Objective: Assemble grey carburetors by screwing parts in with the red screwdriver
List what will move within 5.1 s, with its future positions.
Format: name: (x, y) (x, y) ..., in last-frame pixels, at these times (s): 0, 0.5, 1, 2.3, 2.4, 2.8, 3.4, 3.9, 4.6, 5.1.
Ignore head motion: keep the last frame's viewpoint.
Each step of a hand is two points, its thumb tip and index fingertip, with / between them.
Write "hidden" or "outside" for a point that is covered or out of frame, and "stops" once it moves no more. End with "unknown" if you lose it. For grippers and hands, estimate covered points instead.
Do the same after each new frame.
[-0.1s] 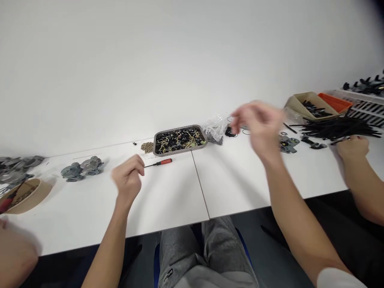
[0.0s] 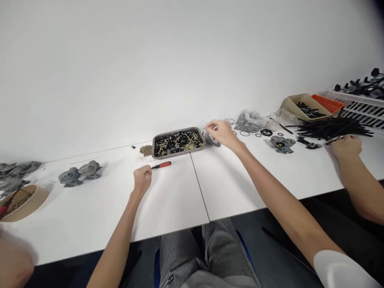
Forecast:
black plastic lever: hidden hidden hidden hidden (201, 153) (207, 165) (207, 165) (207, 165) (204, 164) (202, 163)
left hand: (150, 169)/(150, 178) (152, 173)/(150, 171) (153, 172)/(151, 171) (153, 171)/(152, 170) (153, 171)/(152, 172) (146, 179)/(149, 181) (146, 178)/(149, 180) (146, 178)/(149, 179) (179, 154)/(178, 153) (173, 157)/(171, 158)
right hand: (207, 130)/(205, 131) (197, 144)/(198, 141) (199, 140)/(200, 137) (195, 144)/(193, 145) (198, 155)/(196, 157) (199, 154)/(199, 153) (192, 138)/(193, 136) (183, 148)/(183, 146) (179, 157)/(179, 158) (203, 164)/(203, 165)

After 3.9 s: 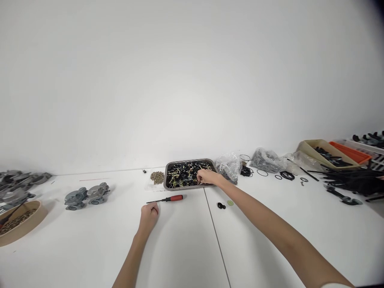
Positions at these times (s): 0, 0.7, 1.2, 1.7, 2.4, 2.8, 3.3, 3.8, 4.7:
grey carburetor body: (98, 193) (98, 193) (98, 193) (98, 193) (98, 193) (98, 193) (103, 192) (166, 197) (195, 235)
black plastic lever: (221, 206) (219, 204) (217, 203) (196, 207) (195, 205) stops
brass shaft: hidden (194, 190) (193, 195) (195, 203) (197, 214) stops
left hand: (154, 213)/(157, 215) (198, 192)/(195, 189) (190, 193)/(186, 193) (196, 201)/(197, 199) (197, 206)/(197, 206) (150, 182)/(151, 176) (109, 193)/(107, 188) (166, 193)/(163, 188) (169, 192)/(172, 192)
right hand: (196, 181)/(196, 179) (196, 194)/(195, 195) (220, 205)/(219, 207) (199, 209)/(198, 210) (203, 198)/(200, 199) (205, 194)/(203, 197) (205, 193)/(202, 198) (201, 203)/(197, 196) (192, 244)/(190, 235)

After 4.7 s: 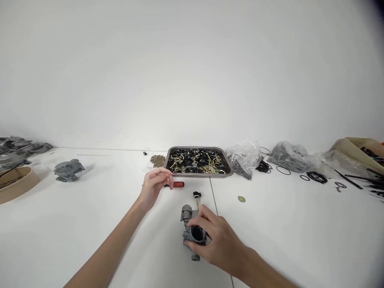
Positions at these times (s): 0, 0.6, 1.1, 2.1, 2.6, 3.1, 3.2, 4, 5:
black plastic lever: (197, 194) (197, 194) (162, 191) (164, 224) (179, 232) stops
brass shaft: (197, 203) (197, 204) (169, 198) (175, 230) (189, 234) (189, 234) (189, 234) (192, 236) (192, 236)
left hand: (168, 174)/(172, 175) (198, 195)/(197, 189) (167, 196)/(163, 203) (168, 229)/(165, 233) (176, 233)/(178, 227) (174, 234)/(172, 229) (175, 235)/(173, 230) (168, 195)/(170, 193) (174, 188)/(176, 186)
right hand: (191, 241)/(189, 229) (212, 188)/(212, 196) (199, 237)/(192, 207) (196, 248)/(187, 208) (195, 250)/(185, 209) (195, 250)/(185, 209) (195, 251)/(185, 209) (215, 211)/(207, 193) (239, 200)/(239, 198)

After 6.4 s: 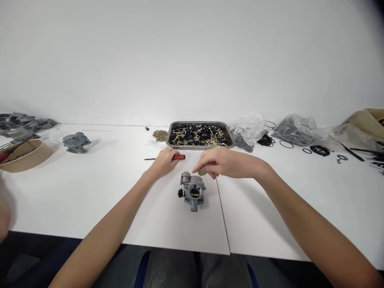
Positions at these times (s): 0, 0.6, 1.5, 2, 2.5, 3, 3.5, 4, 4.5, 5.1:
round brass disc: (202, 171) (198, 192) (197, 192) stops
right hand: (204, 171)/(196, 177) (198, 189)/(190, 192) (196, 186)/(192, 184) (204, 189)/(206, 197) (196, 186)/(202, 189) (196, 192)/(202, 191) (195, 193)/(201, 192) (195, 192)/(198, 185) (199, 195)/(185, 177) (201, 209)/(179, 194)

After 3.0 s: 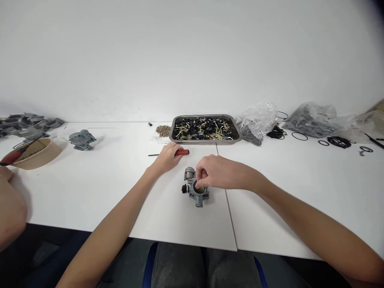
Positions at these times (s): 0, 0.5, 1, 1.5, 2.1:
right hand: (200, 188)/(206, 188) (199, 189)/(205, 188) (199, 188)/(203, 181) (203, 192)/(188, 172) (206, 205)/(182, 190)

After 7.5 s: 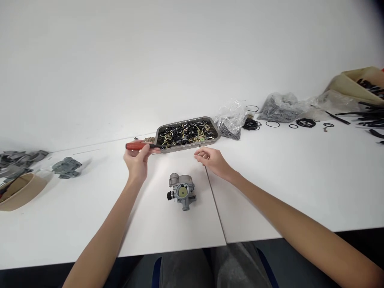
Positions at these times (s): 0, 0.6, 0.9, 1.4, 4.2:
red-handled screwdriver: (150, 146) (169, 154) (169, 155) (168, 153) hidden
grey carburetor body: (182, 190) (182, 190) (182, 190) (182, 190) (190, 196)
left hand: (150, 145)/(141, 142) (167, 153)/(160, 148) stops
right hand: (196, 157)/(196, 157) (195, 161)/(196, 162) (196, 161)/(195, 162) (194, 163)/(194, 166) (177, 200)/(171, 195)

